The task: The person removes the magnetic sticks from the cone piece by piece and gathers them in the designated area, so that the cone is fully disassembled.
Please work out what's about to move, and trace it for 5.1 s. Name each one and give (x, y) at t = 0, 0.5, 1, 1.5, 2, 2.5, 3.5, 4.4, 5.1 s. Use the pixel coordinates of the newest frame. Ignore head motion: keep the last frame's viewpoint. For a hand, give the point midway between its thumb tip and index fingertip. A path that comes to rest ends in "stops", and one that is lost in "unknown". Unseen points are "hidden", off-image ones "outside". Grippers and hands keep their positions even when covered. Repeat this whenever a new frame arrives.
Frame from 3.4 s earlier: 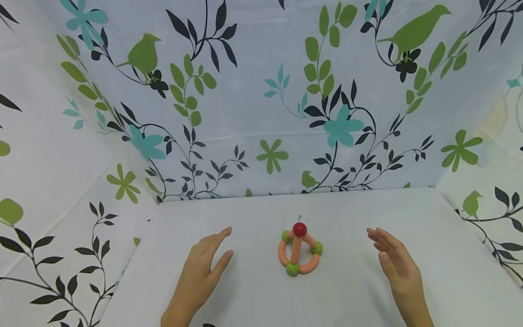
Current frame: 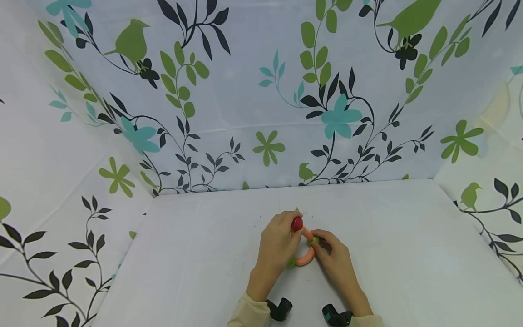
red magnetic ball: (297, 223) (296, 224) (296, 224) (296, 224) (296, 223) (296, 224) (294, 224) (279, 214) (268, 217)
left hand: (297, 222) (296, 221) (296, 222) (298, 223) (294, 224) (294, 224) (293, 224) (279, 214) (266, 217)

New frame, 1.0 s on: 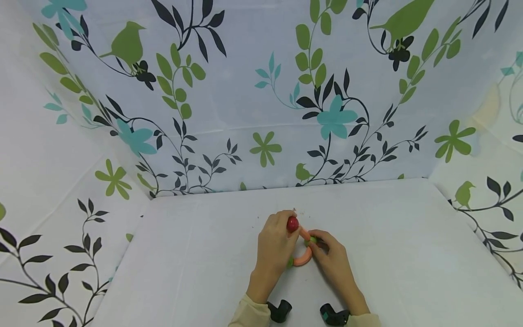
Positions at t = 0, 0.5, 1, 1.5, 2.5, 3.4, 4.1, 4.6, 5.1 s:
red magnetic ball: (293, 224) (293, 224) (293, 223) (293, 224) (291, 224) (276, 215) (265, 217) (267, 224) (267, 227)
left hand: (293, 222) (295, 223) (291, 224) (291, 224) (290, 224) (276, 214) (264, 218) (266, 224) (266, 226)

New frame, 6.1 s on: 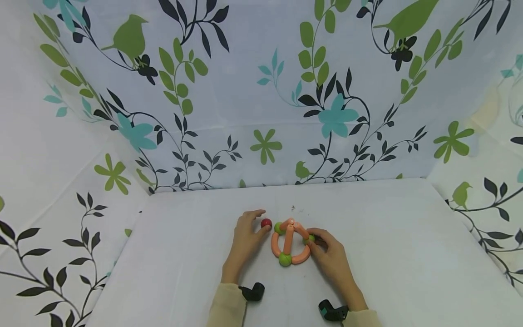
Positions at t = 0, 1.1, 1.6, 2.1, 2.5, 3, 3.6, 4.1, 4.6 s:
straight orange magnetic stick: (288, 240) (295, 234) (295, 233) (296, 233) (293, 235) (291, 242) (290, 237) (278, 224) (266, 217)
straight orange magnetic stick: (286, 223) (298, 219) stops
orange ring with green balls: (291, 244) (300, 239) stops
left hand: (263, 219) (282, 233) (288, 241) (289, 242) (289, 244) (288, 244) (288, 243) (275, 233) (259, 226)

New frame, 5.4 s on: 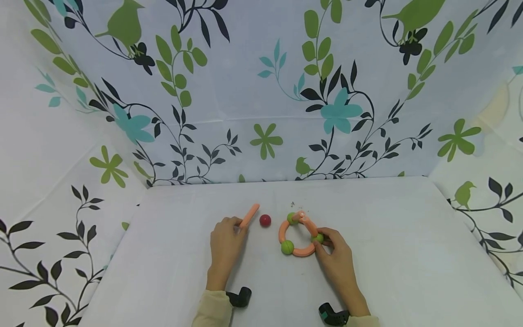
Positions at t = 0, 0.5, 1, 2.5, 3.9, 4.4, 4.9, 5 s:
straight orange magnetic stick: (297, 215) (297, 215) (297, 215) (295, 220) (293, 230) (291, 229) (287, 228) (286, 229)
straight orange magnetic stick: (310, 225) (310, 225) (310, 225) (310, 226) (309, 234) stops
orange ring with green balls: (299, 236) (299, 236) (299, 236) (300, 240) (300, 251) stops
left hand: (242, 224) (242, 229) (242, 230) (274, 224) (285, 235) stops

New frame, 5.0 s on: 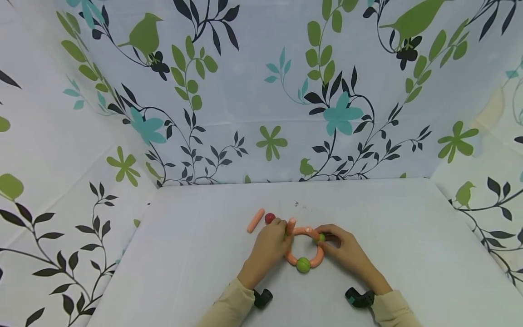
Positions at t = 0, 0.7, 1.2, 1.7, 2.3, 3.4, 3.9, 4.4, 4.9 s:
straight orange magnetic stick: (290, 227) (287, 227) (279, 220) (257, 207) (246, 212) stops
left hand: (286, 234) (283, 233) (274, 232) (251, 223) (237, 224) (237, 229) (236, 224) (244, 216) (270, 222)

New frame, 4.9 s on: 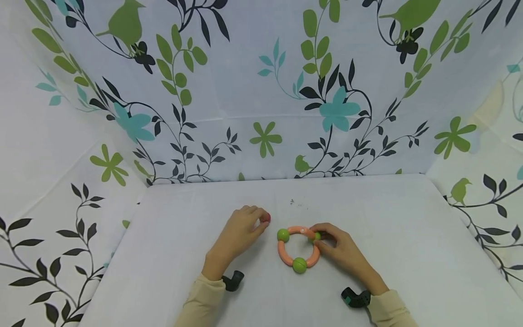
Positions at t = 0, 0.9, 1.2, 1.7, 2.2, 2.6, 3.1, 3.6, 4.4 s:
straight orange magnetic stick: (308, 233) (308, 233) (308, 233) (307, 234) (307, 235) (307, 232) (299, 224) (288, 219) (260, 208)
left hand: (264, 222) (302, 230) (305, 233) (305, 234) (305, 235) (302, 231) (294, 220) (285, 215) (256, 195)

